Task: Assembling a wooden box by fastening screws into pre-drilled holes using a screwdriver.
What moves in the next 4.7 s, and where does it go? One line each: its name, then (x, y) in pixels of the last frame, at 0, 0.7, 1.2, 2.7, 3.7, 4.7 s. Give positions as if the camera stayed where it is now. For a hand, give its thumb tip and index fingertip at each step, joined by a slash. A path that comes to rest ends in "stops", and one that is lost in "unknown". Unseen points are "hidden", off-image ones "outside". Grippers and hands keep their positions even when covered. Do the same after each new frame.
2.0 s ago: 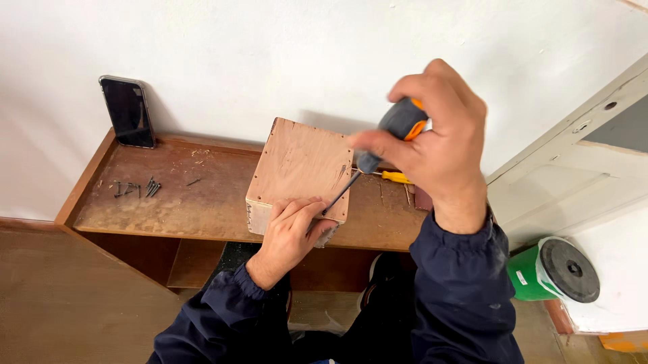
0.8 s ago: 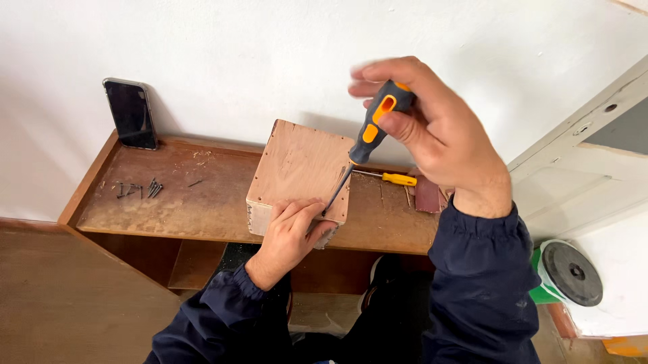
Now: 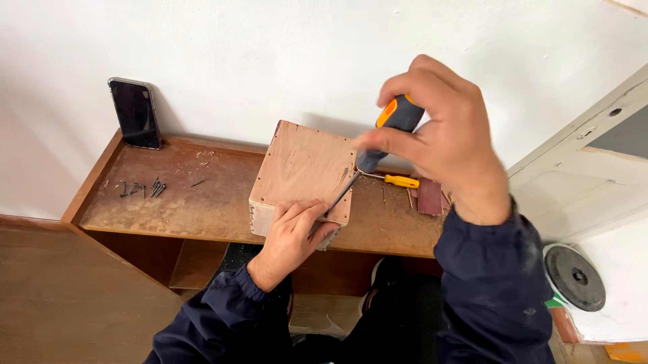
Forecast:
wooden box: (303, 179) (302, 179) (302, 180) (299, 183) (318, 177) (301, 177)
grey and orange screwdriver: (379, 148) (372, 151) (369, 139) (352, 223) (362, 244) (378, 193)
black screw: (326, 215) (324, 215) (325, 215) (345, 134) stops
left hand: (336, 224)/(326, 207) (336, 225)/(325, 206) (336, 225)/(324, 206) (163, 186)/(154, 180) (246, 143)/(250, 144) (254, 227)/(259, 225)
right hand: (359, 138)/(380, 102) (351, 137)/(394, 112) (356, 143)/(367, 97) (321, 232)/(334, 199) (339, 232)/(353, 218) (353, 197)/(370, 161)

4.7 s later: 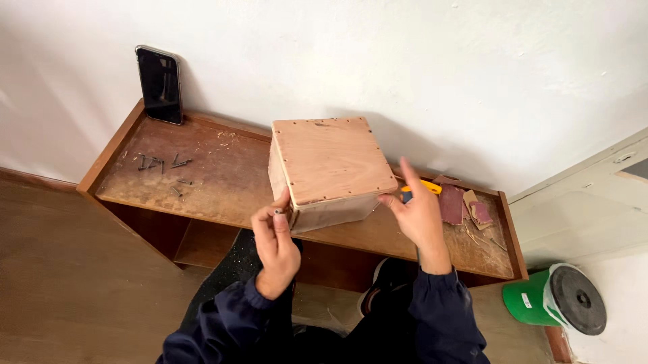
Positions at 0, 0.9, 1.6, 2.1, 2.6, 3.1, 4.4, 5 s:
wooden box: (330, 170) (369, 179) (368, 177) (368, 178) (368, 178) (368, 178) (365, 176) (364, 176)
grey and orange screwdriver: (406, 195) hidden hidden hidden hidden hidden (470, 167) (454, 157)
black screw: (277, 211) (359, 205) hidden hidden hidden hidden (363, 217) (364, 217)
left hand: (276, 216)/(282, 215) (351, 207)/(360, 201) (373, 213)/(375, 209) (376, 218)/(373, 212) (374, 224)/(373, 216) (371, 232)/(372, 215) (373, 232)/(363, 212) (373, 230)/(363, 213)
right hand: (379, 196)/(401, 160) (363, 236)/(375, 218) (363, 234)/(375, 217) (364, 234)/(376, 217) (363, 234)/(376, 218) (366, 236)/(377, 219) (543, 111)/(522, 102) (489, 120)/(481, 75)

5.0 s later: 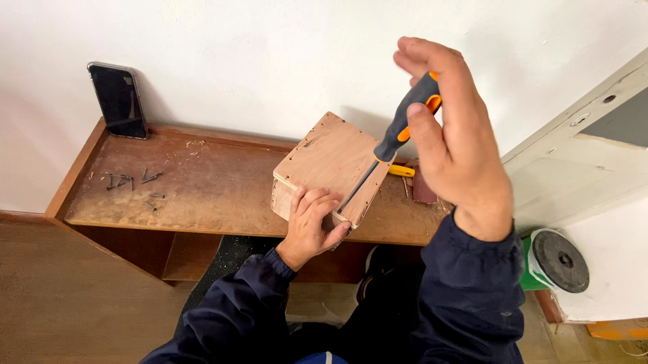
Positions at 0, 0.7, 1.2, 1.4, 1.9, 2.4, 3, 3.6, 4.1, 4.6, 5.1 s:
wooden box: (331, 170) (331, 172) (330, 177) (331, 177) (333, 177) (359, 169) stops
grey and orange screwdriver: (394, 140) (412, 183) (355, 227) (356, 230) (360, 237) (407, 219) (408, 218) (432, 173) (405, 109) (378, 91) (382, 98)
black screw: (339, 210) hidden hidden hidden hidden (394, 199) stops
black screw: (152, 206) (152, 206) hidden hidden hidden hidden hidden hidden (337, 188) stops
left hand: (348, 222)/(336, 206) (344, 220)/(338, 204) (213, 199)/(213, 189) (165, 204)/(158, 199) (139, 218)/(149, 210) (259, 180)/(257, 174) (346, 196)/(345, 187) (346, 195)/(340, 181) (347, 196)/(337, 183) stops
right hand: (417, 101)/(407, 60) (397, 166)/(400, 146) (340, 222)/(343, 213) (342, 224)/(339, 214) (350, 225)/(349, 208) (394, 210)/(396, 201) (396, 209)/(398, 199) (455, 122)/(459, 113) (448, 35)/(441, 39) (405, 20)/(401, 15) (401, 51)/(384, 24)

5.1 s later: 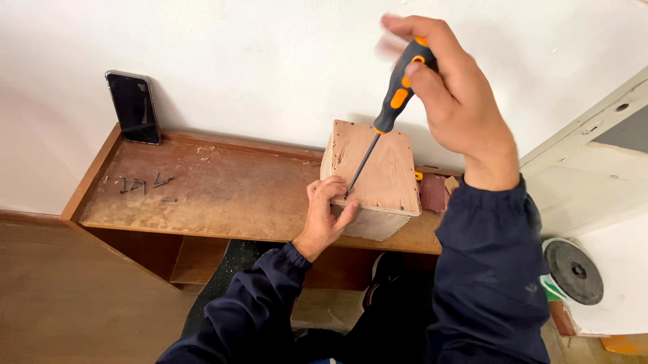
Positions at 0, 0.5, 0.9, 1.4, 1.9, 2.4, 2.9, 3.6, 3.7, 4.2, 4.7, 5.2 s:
grey and orange screwdriver: (391, 109) (395, 105) (395, 113) (395, 113) (400, 114) (381, 118) (390, 122) (391, 142) (386, 133) (406, 144) (489, 227) (436, 213)
black screw: (346, 195) (354, 197) (352, 197) (350, 197) (350, 198) (350, 198) (348, 200) (347, 201) (348, 201) (348, 203) (358, 201) (358, 201)
left hand: (357, 202)/(344, 193) (357, 202)/(344, 193) (356, 203)/(344, 195) (357, 202)/(343, 195) (357, 203)/(344, 196) (358, 203)/(343, 196) (357, 203)/(343, 196) (356, 204)/(342, 197) (357, 206)/(343, 199) (357, 206)/(344, 197) (202, 188)/(200, 173) (167, 194)/(178, 178)
right hand: (410, 64)/(393, 38) (397, 63)/(401, 47) (381, 72)/(405, 52) (381, 75)/(403, 64) (386, 64)/(415, 74) (361, 75)/(391, 66) (375, 104)/(388, 65) (413, 58)/(418, 74) (407, 61)/(404, 75) (442, 73)/(438, 83) (533, 199)/(528, 207) (410, 210)/(425, 193)

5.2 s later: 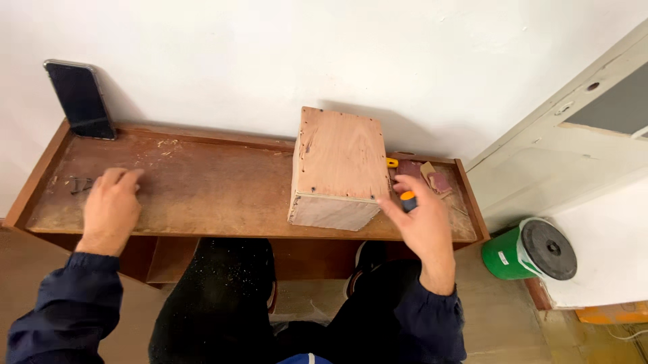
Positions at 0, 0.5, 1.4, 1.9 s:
wooden box: (338, 167) (338, 168) (308, 176) (311, 176)
grey and orange screwdriver: (408, 201) (391, 212) (388, 184) (375, 219)
left hand: (127, 192)/(139, 174) (127, 185)/(131, 178) (245, 209)/(243, 197) (238, 171)/(234, 161)
right hand: (381, 199)/(397, 180) (372, 206)/(381, 184) (360, 188)/(387, 155) (351, 212)/(367, 201)

